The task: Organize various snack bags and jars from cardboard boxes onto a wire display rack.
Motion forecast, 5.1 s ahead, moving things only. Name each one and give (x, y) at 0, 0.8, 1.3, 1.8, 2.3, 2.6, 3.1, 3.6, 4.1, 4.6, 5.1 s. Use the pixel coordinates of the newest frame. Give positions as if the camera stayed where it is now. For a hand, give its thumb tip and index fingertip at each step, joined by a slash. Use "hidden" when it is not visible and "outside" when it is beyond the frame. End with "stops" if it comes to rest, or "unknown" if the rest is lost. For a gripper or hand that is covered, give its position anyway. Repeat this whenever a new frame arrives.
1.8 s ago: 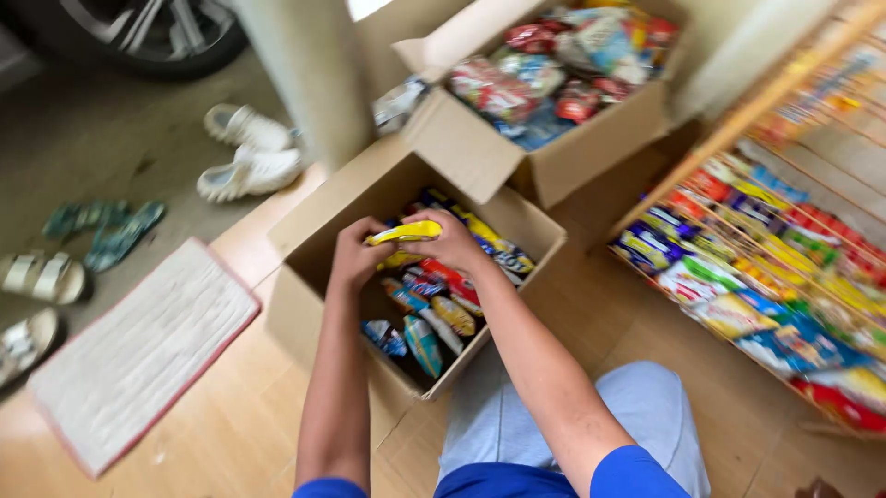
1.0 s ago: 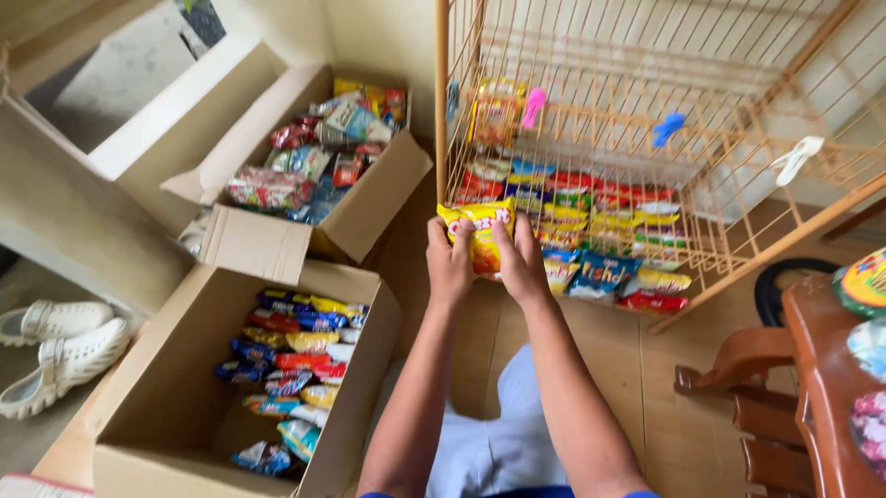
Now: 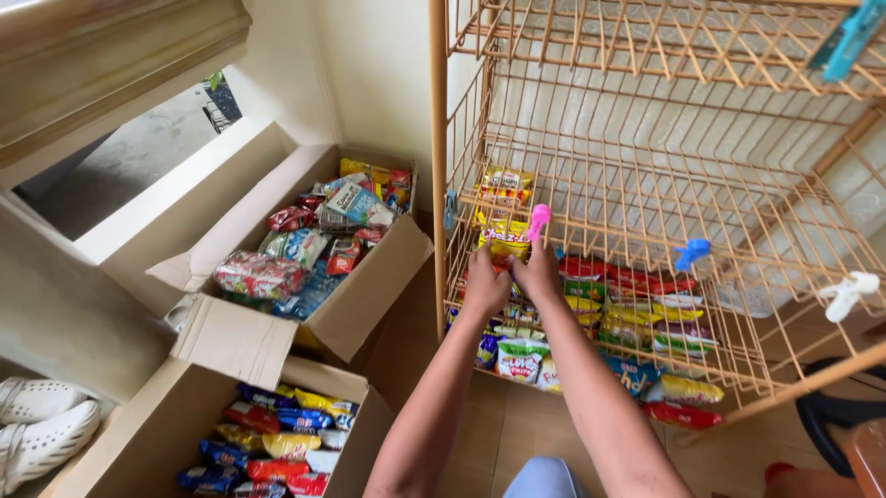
yellow Cheez-It snack bags: (504, 237) (501, 191) (501, 184) (504, 220) stops
left hand: (503, 268)/(487, 239) (508, 234)/(481, 199) (512, 231)/(481, 200) (512, 242)/(479, 210) (418, 374)/(403, 323) (281, 473)/(270, 431) outside outside outside (440, 399)/(439, 367) outside/(849, 471)
right hand: (510, 256)/(528, 238) (499, 218)/(518, 203) (499, 217)/(519, 199) (506, 237)/(523, 237) (423, 348)/(425, 335) (313, 441)/(314, 424) outside outside outside (429, 420)/(439, 383) outside

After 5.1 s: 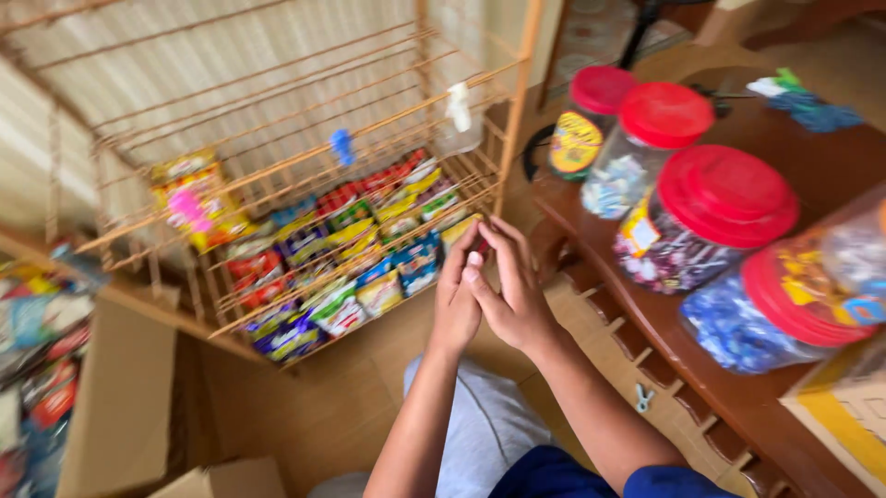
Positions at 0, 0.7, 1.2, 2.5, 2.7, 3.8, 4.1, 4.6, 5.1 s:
large clear lidless jar: (839, 270) (839, 270) (873, 205) (583, 215) (560, 223) (409, 256) (371, 270) (333, 319) (313, 337)
small jar with orange lid: (862, 253) (862, 253) (838, 225) (576, 229) (556, 233) (413, 256) (375, 269) (337, 321) hidden
left hand: (474, 258)/(473, 226) (751, 203)/(757, 143) (802, 232)/(790, 177) (537, 216)/(552, 182) (511, 221)/(530, 195) (400, 271)/(384, 238) (372, 289)/(347, 258) (365, 336)/(307, 308) (349, 348)/(280, 331)
right hand: (470, 271)/(483, 225) (767, 285)/(863, 270) (802, 245)/outside (606, 269)/(617, 189) (579, 269)/(587, 202) (430, 283)/(429, 232) (388, 301)/(391, 244) (351, 322)/(333, 297) (323, 339)/(312, 326)

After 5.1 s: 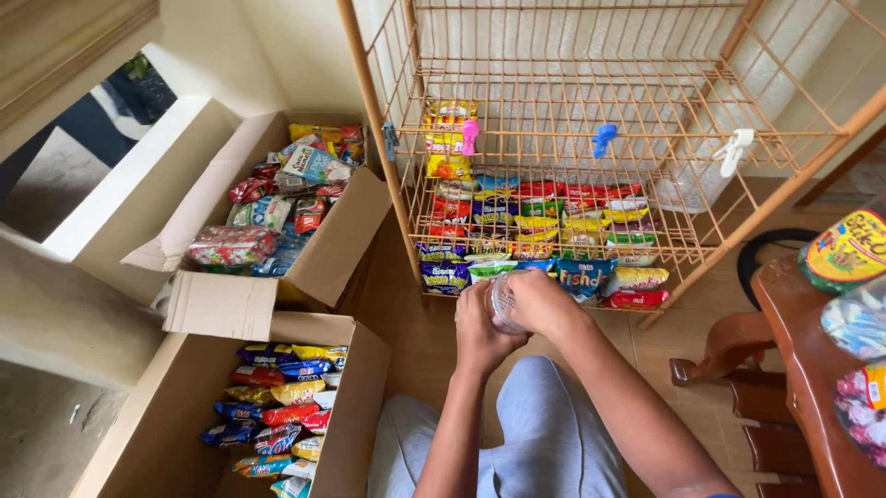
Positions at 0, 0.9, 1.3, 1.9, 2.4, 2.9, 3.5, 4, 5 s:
large clear lidless jar: (504, 304) (485, 309) (472, 308) (466, 317) (464, 315) (477, 317) (483, 328) (479, 337) (468, 343)
left hand: (529, 332)/(488, 283) (498, 334)/(464, 290) (485, 332)/(445, 293) (482, 340)/(442, 299) (485, 338)/(441, 296) (489, 343)/(452, 302) (494, 360)/(459, 314) (487, 360)/(457, 316) (472, 359)/(442, 336)
right hand: (511, 311)/(508, 295) (482, 327)/(490, 302) (477, 310)/(474, 292) (482, 316)/(472, 306) (467, 314)/(463, 301) (478, 324)/(478, 310) (491, 336)/(486, 320) (476, 328)/(468, 323) (491, 327)/(484, 334)

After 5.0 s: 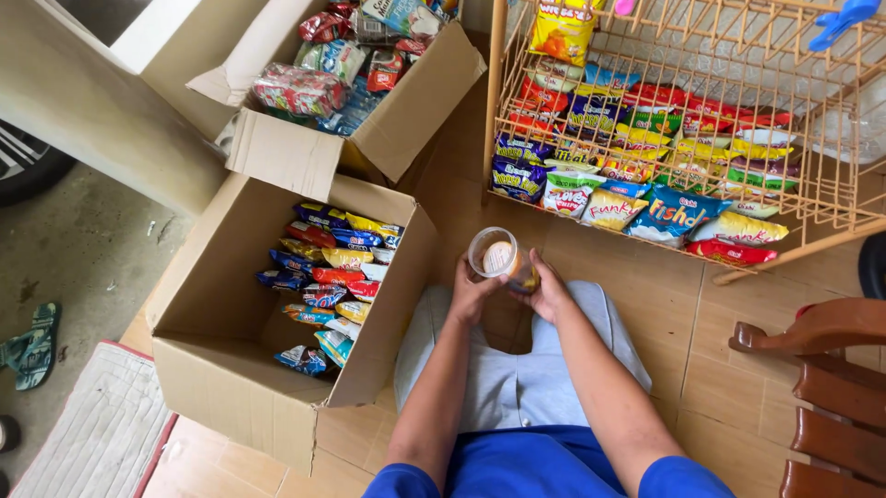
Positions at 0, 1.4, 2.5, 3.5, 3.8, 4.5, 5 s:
large clear lidless jar: (504, 261) (522, 249) (515, 246) (505, 258) (524, 257) (514, 243) (515, 227)
small jar with orange lid: (500, 259) (500, 256) (483, 253) (474, 270) (474, 264) (478, 235) (484, 220)
left hand: (505, 280)/(479, 247) (480, 259)/(473, 248) (464, 249)/(464, 248) (489, 274)/(473, 251) (487, 272)/(470, 249) (496, 262)/(473, 249) (421, 320)/(420, 292)
right hand: (534, 251)/(523, 255) (539, 251)/(555, 241) (538, 248)/(553, 240) (537, 247)/(523, 266) (560, 243)/(549, 257) (532, 248)/(535, 249) (446, 266)/(448, 259)

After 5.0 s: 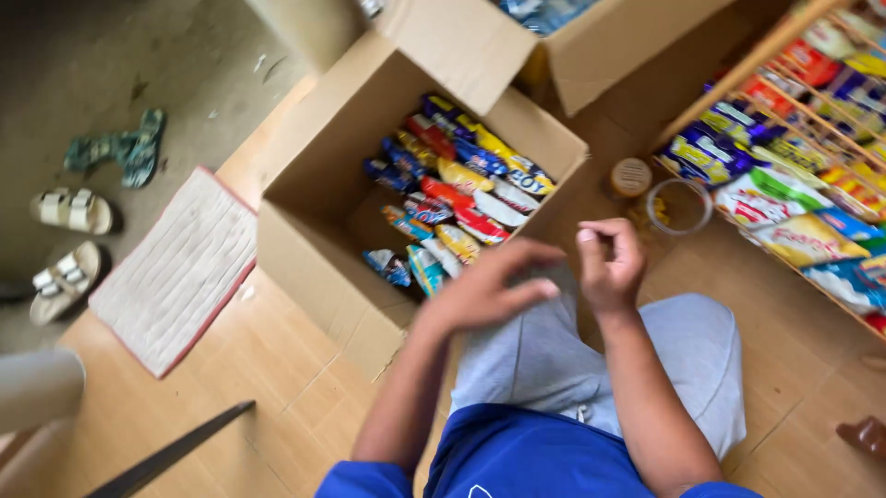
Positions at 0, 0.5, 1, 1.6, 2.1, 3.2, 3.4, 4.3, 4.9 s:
blue fish cracker bags: (393, 166) (352, 164) (349, 162) (350, 142) (477, 160) outside outside outside outside
left hand: (544, 289)/(551, 256) (355, 196)/(346, 175) (346, 194)/(339, 178) (324, 148)/(306, 124) (477, 209)/(446, 123) outside/(871, 44) outside outside outside
right hand: (585, 233)/(590, 226) (357, 188)/(357, 173) (378, 172)/(382, 155) (355, 158)/(376, 128) (492, 168)/(504, 110) outside outside outside outside

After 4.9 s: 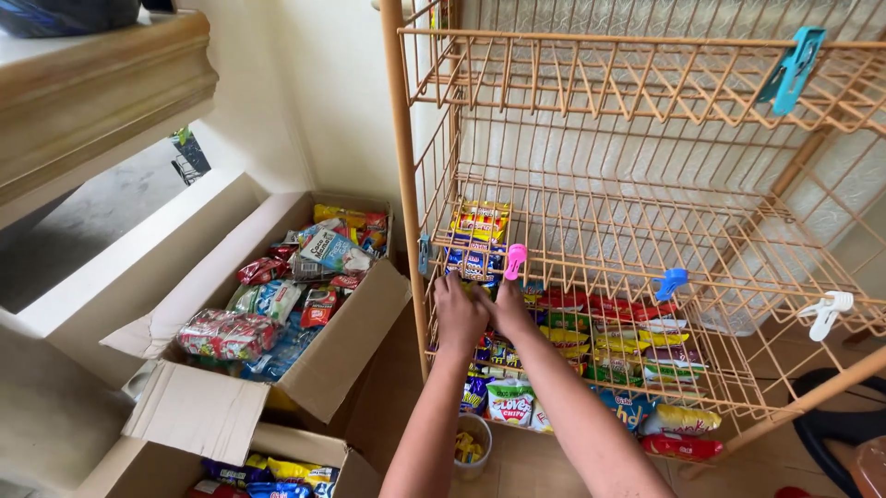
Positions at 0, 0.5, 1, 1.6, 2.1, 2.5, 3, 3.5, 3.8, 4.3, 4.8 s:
red and yellow snack bags: (216, 490) (216, 490) (216, 490) (216, 490) (216, 490) (194, 488) outside outside outside (176, 492) (238, 460)
left hand: (473, 290)/(456, 271) (471, 304)/(445, 277) (427, 371)/(409, 334) outside outside outside outside outside outside outside outside/(132, 485)
right hand: (472, 288)/(496, 266) (471, 287)/(499, 259) (431, 355)/(454, 315) (215, 486)/(226, 429) outside outside/(165, 491) outside/(187, 476) outside/(171, 488) outside/(165, 494) outside/(102, 497) outside/(196, 425)

